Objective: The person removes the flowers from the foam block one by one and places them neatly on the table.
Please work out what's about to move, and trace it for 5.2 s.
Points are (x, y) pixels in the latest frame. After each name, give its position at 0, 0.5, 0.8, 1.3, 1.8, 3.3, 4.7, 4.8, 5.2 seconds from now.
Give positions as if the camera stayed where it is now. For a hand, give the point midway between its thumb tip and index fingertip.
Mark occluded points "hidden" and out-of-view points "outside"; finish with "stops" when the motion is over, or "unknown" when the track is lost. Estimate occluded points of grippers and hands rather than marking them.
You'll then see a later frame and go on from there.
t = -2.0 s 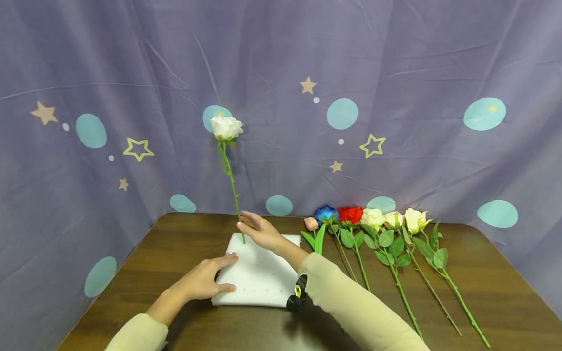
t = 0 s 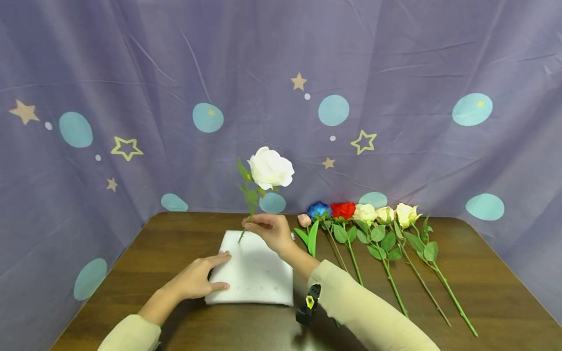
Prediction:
white rose with long stem: (256, 201) (281, 199) (286, 200) (277, 196) (257, 199) (246, 189) (250, 179) (254, 180) (271, 183)
right hand: (238, 224) (250, 223) (256, 221) (250, 220) (241, 222) (235, 221) (240, 209) (244, 209) (259, 215)

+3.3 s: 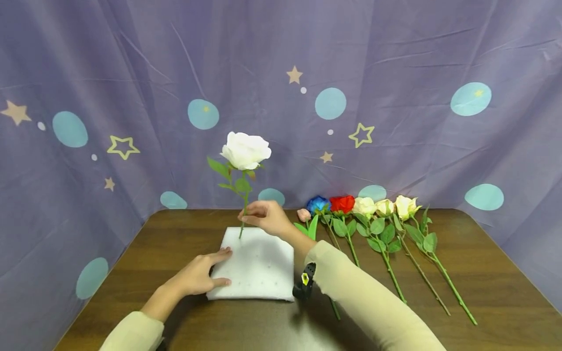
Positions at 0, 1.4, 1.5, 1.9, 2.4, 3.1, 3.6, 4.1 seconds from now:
white rose with long stem: (244, 185) (248, 175) (252, 176) (268, 179) (281, 215) (298, 247) (302, 256) (302, 256)
right hand: (234, 218) (238, 205) (242, 206) (258, 211) (274, 231) (293, 258) (305, 261) (363, 237)

